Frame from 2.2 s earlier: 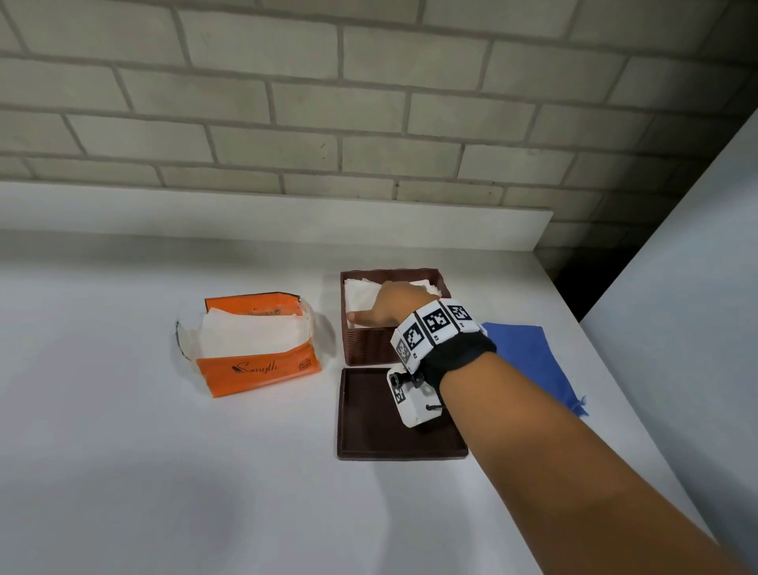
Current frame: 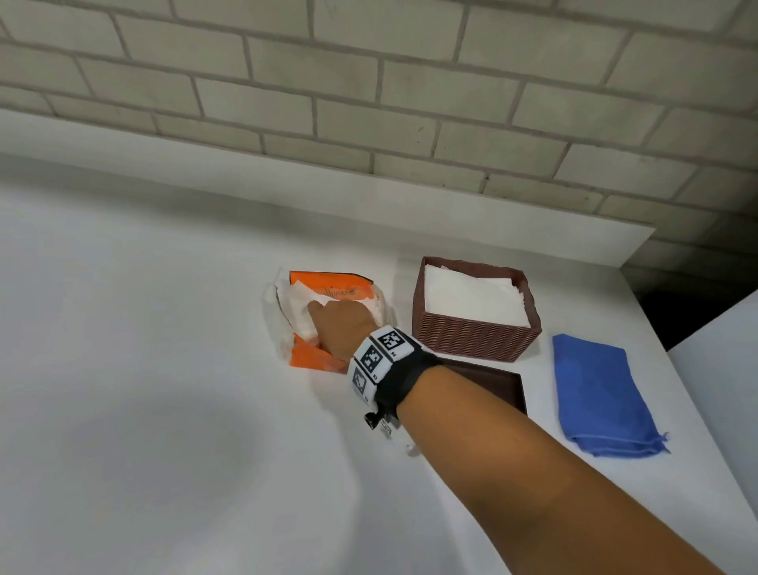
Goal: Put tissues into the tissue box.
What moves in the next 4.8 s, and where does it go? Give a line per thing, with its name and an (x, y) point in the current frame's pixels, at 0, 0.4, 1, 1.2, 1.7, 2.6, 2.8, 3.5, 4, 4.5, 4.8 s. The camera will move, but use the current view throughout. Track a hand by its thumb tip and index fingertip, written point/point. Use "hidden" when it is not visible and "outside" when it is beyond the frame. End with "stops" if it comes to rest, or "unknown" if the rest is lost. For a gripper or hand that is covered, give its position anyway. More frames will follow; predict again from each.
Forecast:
stack of white tissues: hidden hidden hidden (312, 296) (332, 241) (435, 259) (451, 272) (466, 276) (451, 278) (475, 247) (470, 265)
orange tissue package: hidden hidden hidden (328, 319) (337, 326) (359, 304) stops

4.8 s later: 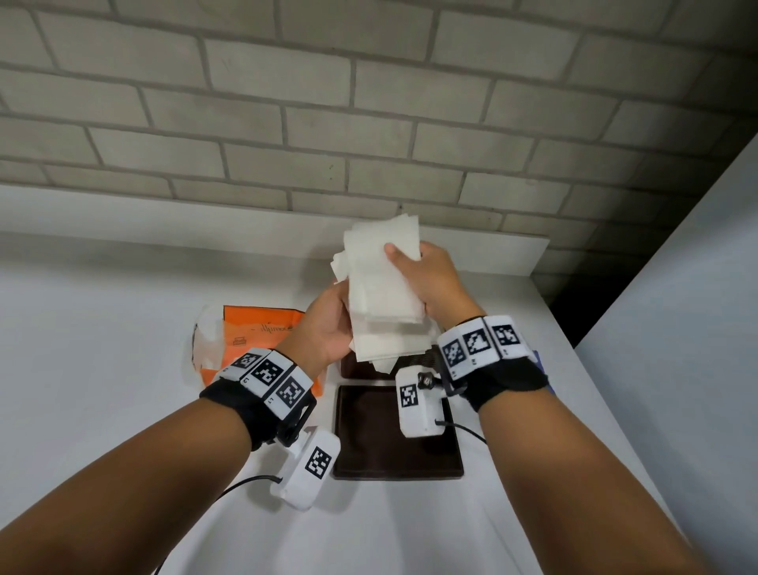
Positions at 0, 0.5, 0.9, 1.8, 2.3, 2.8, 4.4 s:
stack of white tissues: (383, 292) (383, 300) (385, 291) (366, 274) (395, 308) (399, 315) (373, 312)
left hand: (370, 281)/(385, 274) (362, 275)/(382, 276) (351, 283)/(379, 285) (355, 253)/(369, 262) (357, 289)/(351, 263) (364, 312)/(368, 290) unknown
right hand: (387, 242)/(389, 249) (391, 251)/(392, 257) (407, 229)/(404, 230) (377, 271)/(388, 284) (439, 296)/(436, 273) (428, 318)/(422, 298) unknown

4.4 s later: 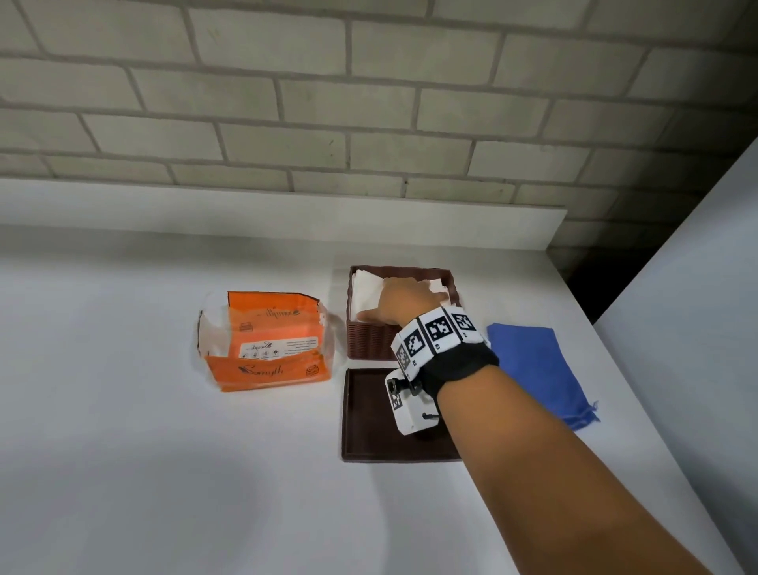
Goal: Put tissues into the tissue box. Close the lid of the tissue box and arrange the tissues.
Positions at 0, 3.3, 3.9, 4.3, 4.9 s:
dark brown box lid: (404, 415) hidden (403, 292) (404, 291) (401, 285)

